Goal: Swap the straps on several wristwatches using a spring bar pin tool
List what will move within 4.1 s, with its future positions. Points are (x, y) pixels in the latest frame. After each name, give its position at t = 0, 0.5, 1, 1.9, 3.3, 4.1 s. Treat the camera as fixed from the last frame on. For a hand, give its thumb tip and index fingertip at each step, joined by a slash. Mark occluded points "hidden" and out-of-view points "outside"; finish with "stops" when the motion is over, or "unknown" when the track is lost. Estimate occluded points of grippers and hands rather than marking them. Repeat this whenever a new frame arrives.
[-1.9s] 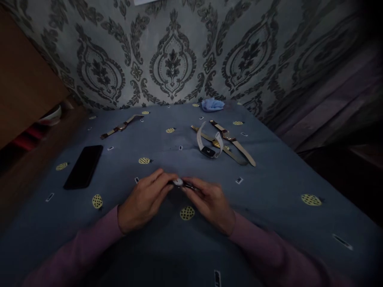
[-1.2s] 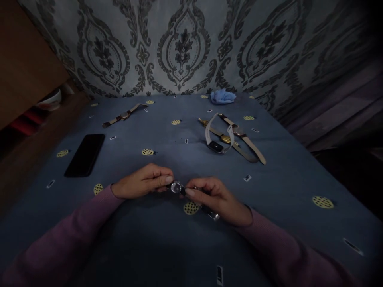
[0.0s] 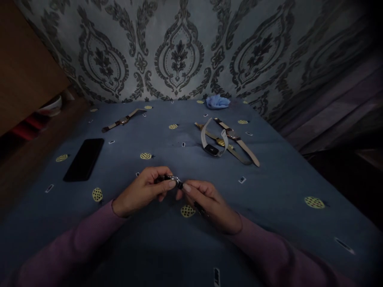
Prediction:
silver wristwatch with black strap: (175, 180) (177, 179) (181, 174) (175, 181) stops
left hand: (181, 181)/(173, 189) (180, 176)/(177, 185) (157, 159)/(173, 176) (178, 176)/(173, 181) (178, 173)/(175, 179) (181, 183)/(177, 178)
right hand: (183, 183)/(178, 201) (183, 181)/(179, 199) (184, 183)/(183, 194) (179, 190)/(183, 201) (181, 184)/(180, 184) (187, 190)/(188, 200)

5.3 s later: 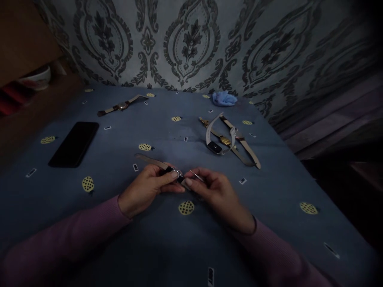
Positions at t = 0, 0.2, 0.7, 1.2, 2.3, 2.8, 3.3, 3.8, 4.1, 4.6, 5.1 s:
silver wristwatch with black strap: (177, 175) (176, 175) (176, 177) (175, 175) (174, 174) (173, 174) (173, 174) (174, 175) (175, 178) (170, 184) (164, 193)
thin metal spring bar tool: (196, 175) (197, 176) (196, 185) (194, 174) (184, 179) (183, 178) (182, 179) (184, 180) (184, 184) (177, 189) (171, 195)
left hand: (183, 172)/(182, 176) (183, 173)/(178, 179) (184, 174)/(180, 180) (180, 173)/(177, 178) (179, 171)/(176, 177) (179, 172)/(176, 177) (180, 172)/(176, 177) (182, 174)/(178, 180) (182, 177)/(178, 181) (176, 187)/(177, 184) (163, 191)/(164, 199)
right hand: (183, 178)/(184, 179) (183, 180)/(182, 183) (179, 184)/(181, 193) (191, 175)/(184, 172) (188, 182)/(180, 186) (186, 183)/(180, 184) (187, 183)/(182, 186) (186, 183)/(188, 193) (188, 186)/(189, 198) (183, 192)/(183, 204) (176, 196)/(179, 208)

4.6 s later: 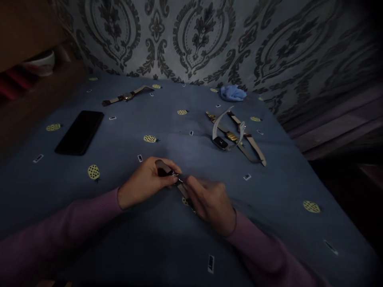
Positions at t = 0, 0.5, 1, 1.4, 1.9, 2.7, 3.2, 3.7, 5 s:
silver wristwatch with black strap: (175, 176) (169, 184) (161, 188) (159, 190) (158, 191) (156, 195) (154, 194) (154, 197) (154, 191)
thin metal spring bar tool: (181, 182) (175, 187) (170, 190) (168, 193) (168, 193) (165, 194) stops
left hand: (181, 179)/(182, 176) (168, 183)/(169, 190) (160, 187)/(163, 198) (158, 189)/(157, 199) (158, 190)/(158, 198) (150, 192)/(157, 203) (152, 191)/(153, 204) (151, 192)/(153, 205) (154, 192)/(154, 201)
right hand: (188, 184)/(187, 196) (181, 188)/(183, 200) (174, 192)/(175, 202) (173, 196)/(172, 207) (172, 197)/(174, 210) (170, 198)/(171, 210) (168, 199)/(168, 210) (167, 200)/(168, 212) (166, 199)/(168, 209)

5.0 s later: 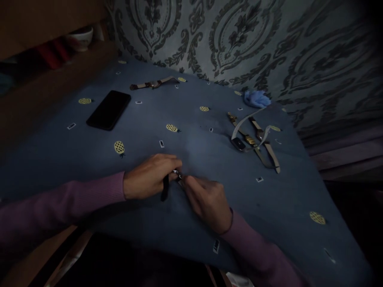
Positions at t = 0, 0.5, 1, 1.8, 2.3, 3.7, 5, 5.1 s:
left hand: (175, 173)/(176, 181) (179, 172)/(178, 178) (178, 172)/(178, 178) (173, 173)/(180, 182) (188, 178)/(179, 176) (179, 173)/(174, 175) stops
right hand: (185, 182)/(184, 192) (186, 180)/(180, 180) (186, 179)/(181, 183) (186, 181)/(181, 186) (185, 183)/(178, 187) (193, 179)/(190, 187) (190, 177)/(189, 185) (190, 177)/(188, 185)

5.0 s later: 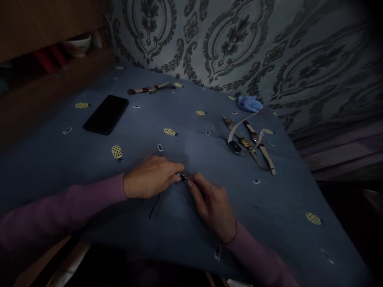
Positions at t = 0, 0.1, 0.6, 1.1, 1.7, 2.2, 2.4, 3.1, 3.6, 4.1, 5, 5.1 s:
silver wristwatch with black strap: (179, 175) (179, 175) (178, 174) (180, 175) (194, 169) stops
thin metal spring bar tool: (187, 179) (187, 179) (186, 178) (187, 177) (202, 172) stops
left hand: (178, 177)/(174, 183) (178, 177)/(173, 183) (179, 176)/(171, 182) (179, 175)/(169, 178) (194, 169)/(185, 172) (194, 169)/(185, 172) (194, 170)/(186, 173) (193, 171)/(186, 173) (193, 169)/(186, 173) (195, 168)/(187, 173) (193, 170)/(183, 172) (193, 170)/(183, 173)
right hand: (189, 181)/(188, 189) (188, 181)/(187, 189) (188, 180)/(189, 191) (186, 179)/(192, 192) (202, 172)/(202, 182) (201, 173)/(200, 180) (201, 172)/(200, 180) (199, 175)/(203, 186) (200, 174)/(199, 182) (201, 172)/(198, 180) (201, 172)/(200, 182) (201, 172)/(200, 183)

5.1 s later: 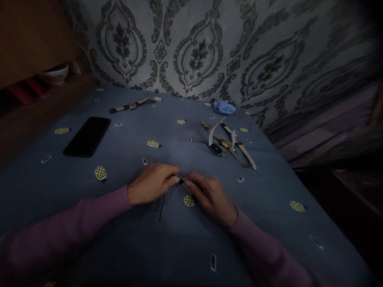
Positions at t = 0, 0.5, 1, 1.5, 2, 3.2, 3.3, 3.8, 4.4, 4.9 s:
right hand: (185, 181)/(187, 191) (186, 183)/(187, 188) (186, 182)/(187, 191) (190, 186)/(187, 183) (195, 182)/(190, 183) (192, 187)/(183, 180) (191, 187)/(182, 180) (191, 187)/(182, 184) (191, 187)/(183, 186) (196, 188)/(183, 185)

